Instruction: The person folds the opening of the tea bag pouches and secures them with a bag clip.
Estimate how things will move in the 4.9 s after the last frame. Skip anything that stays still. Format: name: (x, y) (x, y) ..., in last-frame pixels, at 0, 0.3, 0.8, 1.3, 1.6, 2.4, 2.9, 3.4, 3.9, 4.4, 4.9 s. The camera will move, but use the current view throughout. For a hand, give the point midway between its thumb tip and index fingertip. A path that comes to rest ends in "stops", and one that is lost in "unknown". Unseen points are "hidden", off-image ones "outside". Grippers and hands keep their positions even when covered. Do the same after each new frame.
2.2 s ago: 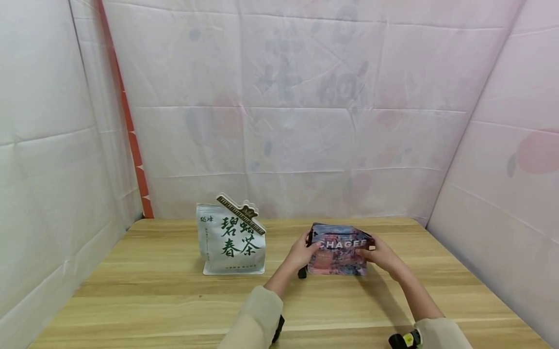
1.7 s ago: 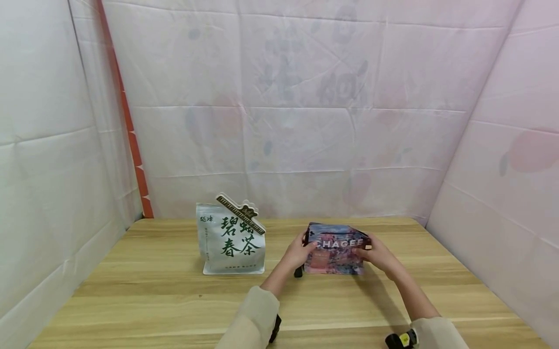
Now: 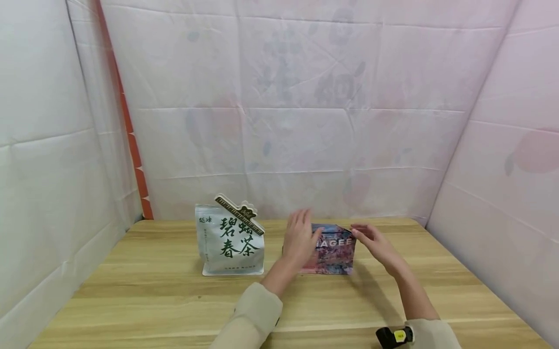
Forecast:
left hand: (327, 221) (346, 227) (345, 229) (345, 232) (353, 234) (354, 236) stops
right hand: (364, 231) (364, 232) (360, 237) (357, 240) (357, 240) (357, 242) stops

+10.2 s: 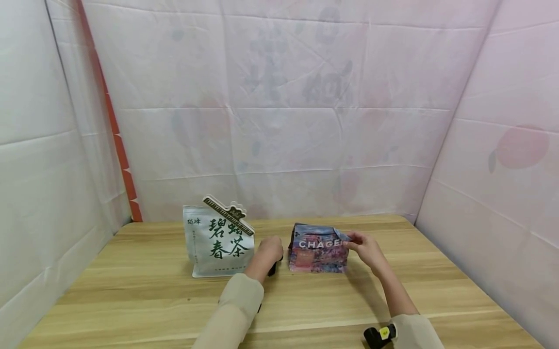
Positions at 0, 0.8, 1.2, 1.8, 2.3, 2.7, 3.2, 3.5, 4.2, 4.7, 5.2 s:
colorful CHAGEE tea pouch: (318, 248) (318, 248) (318, 248) (318, 248) (316, 249) (314, 250) (304, 251) (302, 251) (296, 251) stops
black bag clip: (274, 265) (274, 264) (277, 260) (281, 240) (285, 223) (291, 209) (300, 207) (310, 209) (317, 215) (316, 220) (318, 225)
left hand: (288, 255) (284, 253) (286, 253) (288, 238) (290, 220) (300, 206) (313, 203) (321, 208) (329, 211) (330, 217) (333, 225)
right hand: (353, 243) (353, 243) (353, 243) (353, 243) (352, 243) (349, 244) (338, 243) (335, 243) (330, 244) stops

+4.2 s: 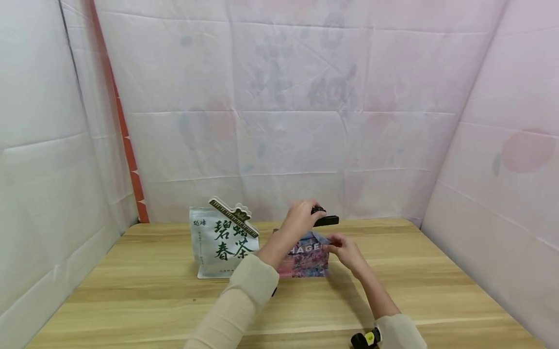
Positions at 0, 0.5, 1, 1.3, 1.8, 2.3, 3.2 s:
black bag clip: (321, 217) (320, 222) (322, 227) (323, 233) (324, 234) (325, 241) (328, 241)
left hand: (333, 213) (334, 220) (337, 227) (336, 232) (335, 235) (335, 237) (337, 239)

